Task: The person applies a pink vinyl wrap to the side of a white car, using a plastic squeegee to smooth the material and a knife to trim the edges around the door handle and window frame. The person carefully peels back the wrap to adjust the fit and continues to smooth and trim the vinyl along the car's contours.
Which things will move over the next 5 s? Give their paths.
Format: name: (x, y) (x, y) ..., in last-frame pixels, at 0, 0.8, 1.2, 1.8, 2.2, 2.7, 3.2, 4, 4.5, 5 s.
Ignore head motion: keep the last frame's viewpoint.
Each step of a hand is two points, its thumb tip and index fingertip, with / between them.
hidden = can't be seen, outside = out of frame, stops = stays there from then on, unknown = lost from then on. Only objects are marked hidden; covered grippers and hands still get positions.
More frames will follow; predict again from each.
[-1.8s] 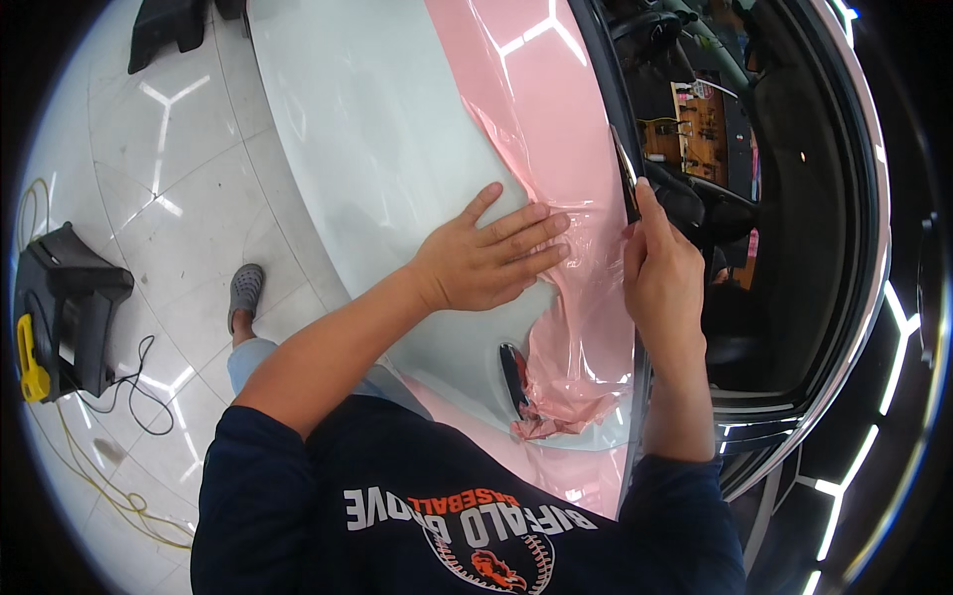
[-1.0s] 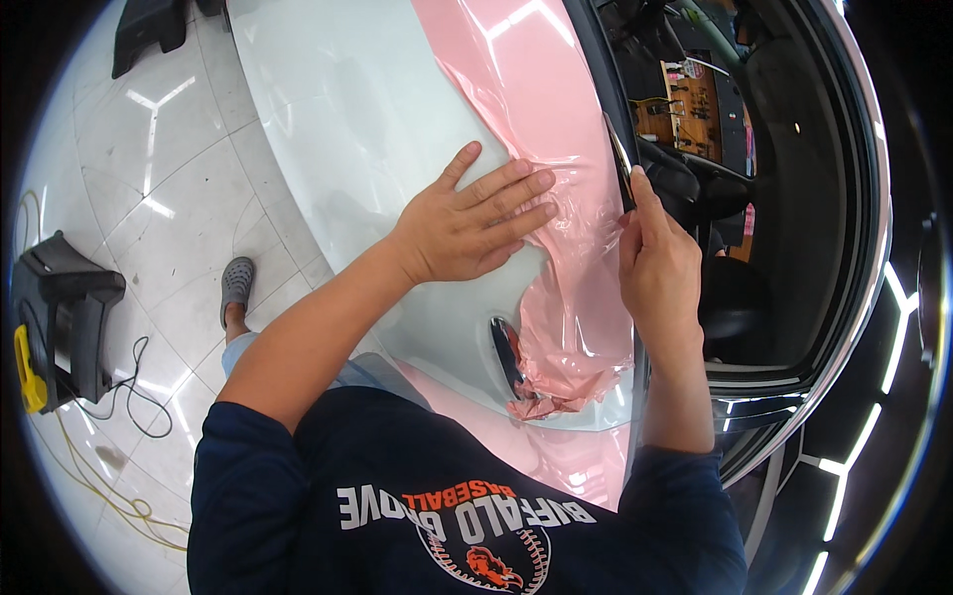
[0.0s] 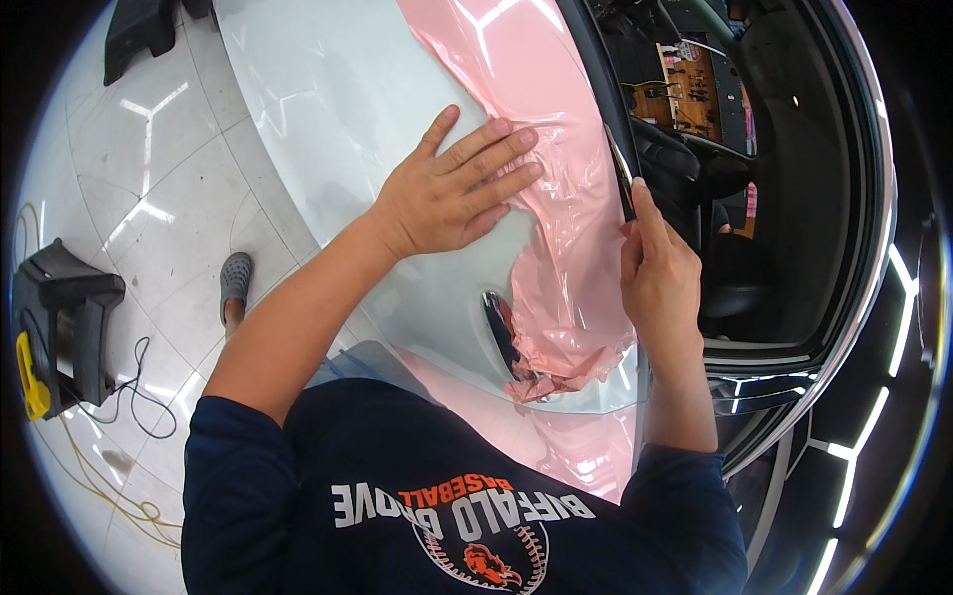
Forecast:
pink vinyl wrap sheet: (563, 161) (571, 201) (573, 213) (578, 241) (585, 257) (582, 265) (583, 272) (584, 276) (583, 280) (582, 286)
slim utility knife: (624, 174) (634, 220) (637, 238) (641, 275) (647, 292) (650, 303) (651, 308) (647, 319) (650, 321) (651, 339)
left hand: (494, 202)/(537, 168) (492, 188)/(535, 159) (489, 185)/(534, 155) (490, 185)/(528, 148) (610, 385)/(630, 352) (600, 370)/(613, 348) (599, 368)/(613, 346) (599, 368)/(612, 346) (597, 366)/(610, 345) (592, 363)/(610, 343)
right hand: (631, 233)/(637, 179) (638, 277)/(646, 228) (640, 292)/(650, 246) (642, 326)/(654, 284) (654, 338)/(657, 303) (655, 348)/(659, 316) (653, 351)/(657, 320) (648, 358)/(655, 327) (651, 360)/(658, 332) (649, 375)/(661, 347)

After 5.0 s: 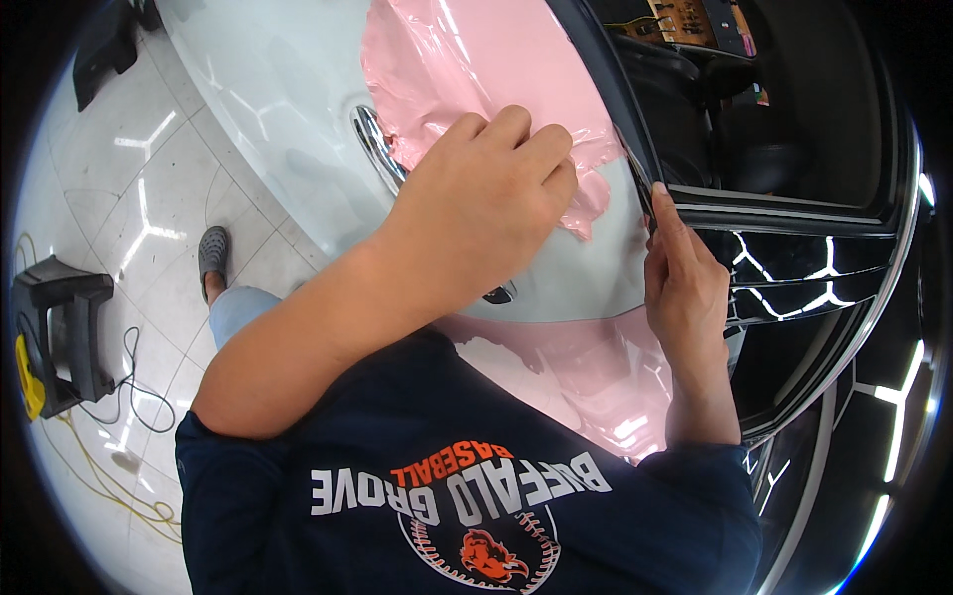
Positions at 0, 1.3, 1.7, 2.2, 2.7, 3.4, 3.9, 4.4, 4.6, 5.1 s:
pink vinyl wrap sheet: (469, 71) (470, 61) (472, 46) (435, 29) (436, 11) outside outside outside outside outside
slim utility knife: (640, 180) (647, 221) (653, 201) (658, 206) (676, 209) (570, 393) (455, 408) (394, 411) (451, 386) (543, 326)
left hand: (532, 201)/(555, 163) (513, 193)/(519, 168) (494, 172)/(486, 152) (442, 181)/(447, 162) (367, 150)/(394, 137) (369, 156)/(377, 135) (484, 37)/(486, 26) (488, 62)/(513, 48) (507, 100)/(537, 85) (509, 51)/(509, 39)
right hand: (656, 247)/(657, 183) (651, 279)/(669, 228) (636, 239)/(655, 214) (637, 235)/(664, 217) (653, 235)/(678, 221) (573, 401)/(540, 405) (317, 456)/(313, 456) (388, 429)/(385, 424) (441, 405)/(441, 389) (533, 346)/(533, 322)

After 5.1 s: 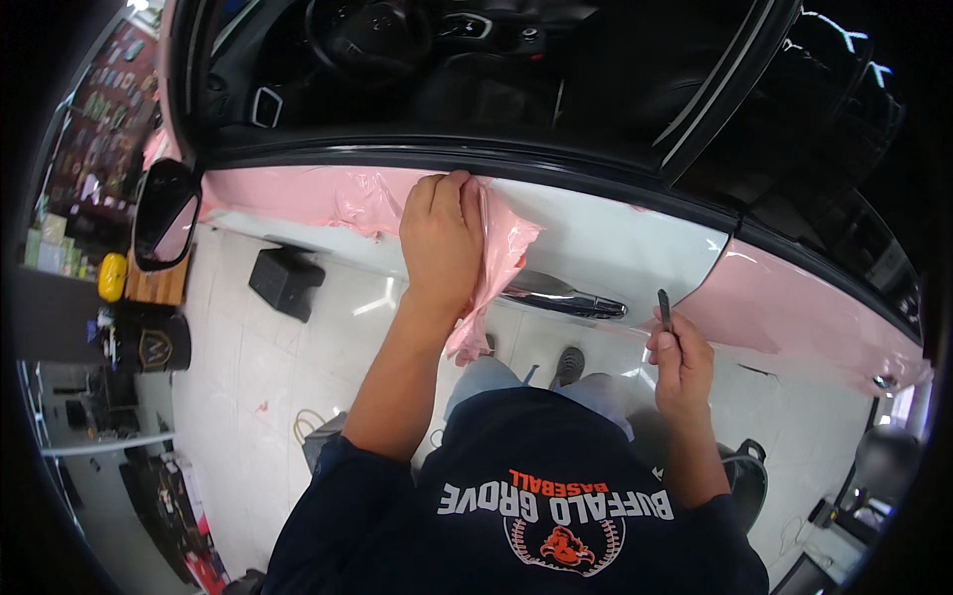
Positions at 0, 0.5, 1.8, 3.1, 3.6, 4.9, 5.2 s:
pink vinyl wrap sheet: (390, 205) (392, 202) (394, 205) (384, 205) (392, 208) (369, 200) (375, 201)
slim utility knife: (666, 312) (686, 292) (675, 274) (674, 271) (673, 268) hidden hidden
left hand: (469, 183)/(463, 174) (474, 187)/(466, 186) (473, 173)/(462, 177) (471, 186)/(459, 177) (479, 175)/(471, 176) (458, 217)/(465, 219) (471, 223)/(480, 220)
right hand: (662, 334)/(656, 313) (687, 315)/(673, 295) (678, 303)/(669, 282) (676, 296)/(669, 271) (676, 294)/(669, 269) (584, 453)/(587, 451) (546, 461)/(549, 453)

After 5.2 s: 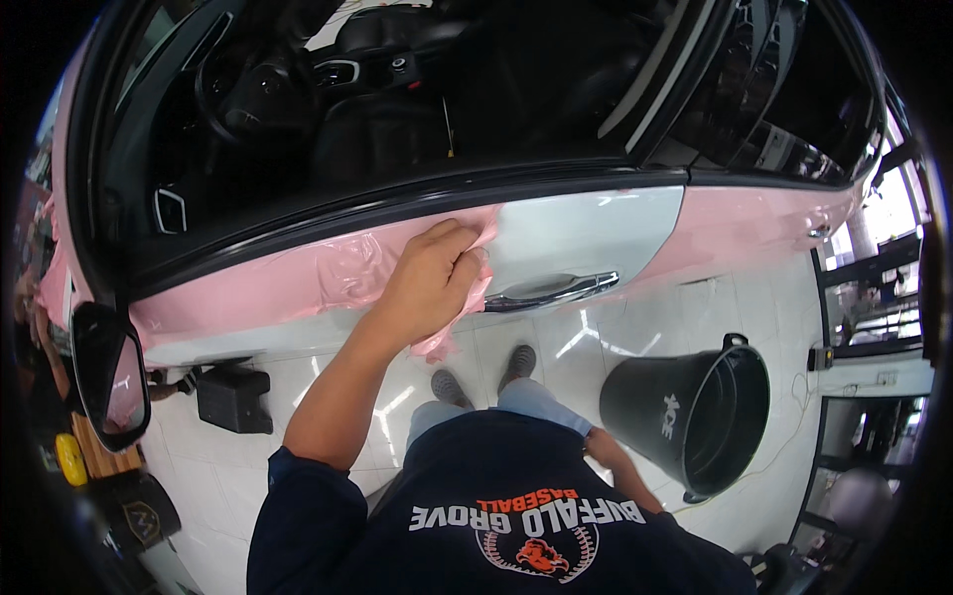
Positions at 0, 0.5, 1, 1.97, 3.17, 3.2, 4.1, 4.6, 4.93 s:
pink vinyl wrap sheet: (365, 271) (353, 269) (363, 267) (363, 268) (323, 352) (324, 353) (284, 397) (258, 346) (261, 339)
left hand: (477, 256)/(479, 252) (464, 277)/(462, 266) (484, 289)/(483, 276) (465, 314)/(462, 296) (310, 326)/(316, 309) (312, 326)/(316, 313) (262, 437)/(272, 426) (271, 417)/(277, 401) (247, 303)/(212, 282)
right hand: (579, 442)/(574, 435) (537, 302)/(522, 305) (492, 233)/(491, 253) (467, 254)/(480, 264) (372, 462)/(375, 456) (378, 465)/(382, 461) (362, 532)/(352, 519) (405, 471)/(400, 455) (482, 489)/(482, 482)

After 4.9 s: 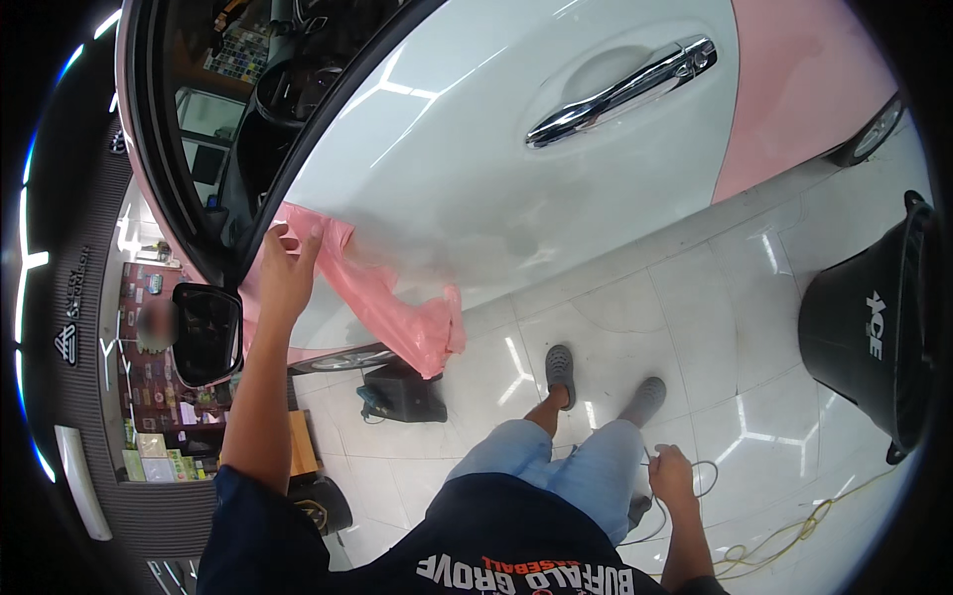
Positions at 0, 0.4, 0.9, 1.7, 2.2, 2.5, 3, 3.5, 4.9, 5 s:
pink vinyl wrap sheet: (345, 275) (350, 283) (319, 258) (263, 262) (244, 289) (240, 306) (318, 288) (313, 293) (285, 276) (285, 276)
slim utility knife: hidden hidden hidden hidden hidden hidden hidden hidden (824, 33) outside
left hand: (316, 235)/(289, 231) (317, 227)/(330, 234) (335, 232)/(358, 244) (334, 298)/(351, 304) (318, 335)/(335, 351) (310, 354)/(329, 364) (344, 327)/(352, 331) (362, 357)/(356, 341) outside outside
right hand: (654, 457)/(655, 447) (640, 448)/(643, 436) (429, 309)/(438, 290) (336, 277)/(350, 265) (330, 317)/(342, 304) (326, 334)/(339, 323) (581, 472)/(592, 472) (603, 482)/(608, 470) unknown

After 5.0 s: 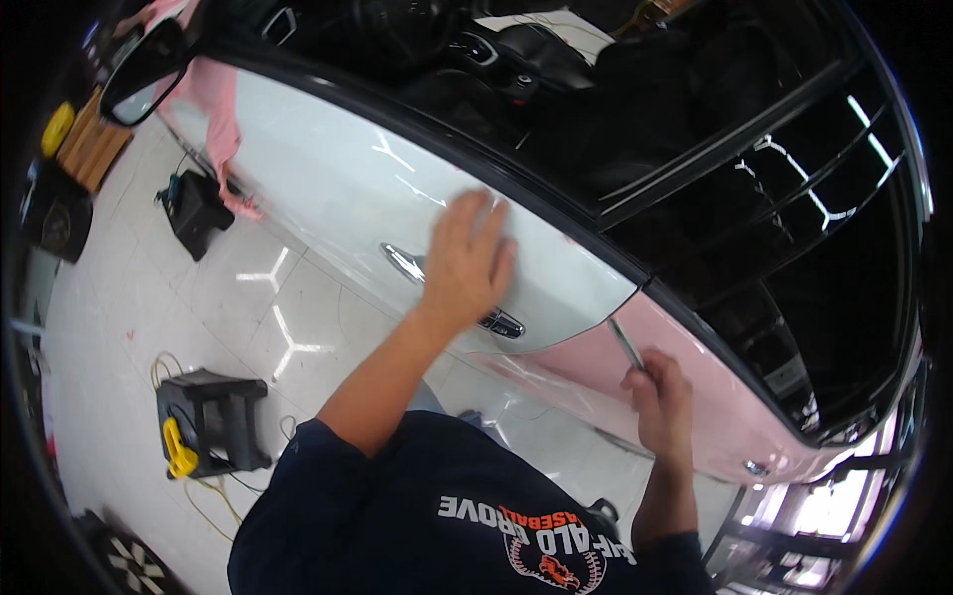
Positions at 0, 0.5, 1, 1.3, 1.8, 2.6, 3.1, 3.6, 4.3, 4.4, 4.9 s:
slim utility knife: (630, 348) (539, 185) (505, 177) (502, 177) (498, 169) (490, 165) (496, 165) (500, 167) (510, 171) (513, 171) (523, 177)
left hand: (510, 243)/(501, 202) (469, 205)/(463, 172) (466, 201)/(459, 167) (466, 201)/(460, 166) (468, 199)/(460, 163) (469, 199)/(458, 161) (469, 197)/(459, 161) (470, 198)/(464, 166) unknown
right hand: (635, 374)/(637, 357) (547, 220)/(558, 206) (534, 214)/(513, 176) (539, 218)/(508, 175) (539, 214)/(505, 170) (538, 215)/(495, 166) (546, 219)/(504, 167) (549, 214)/(509, 167) (563, 222)/(517, 171) (567, 223)/(521, 171) (570, 216)/(532, 182)

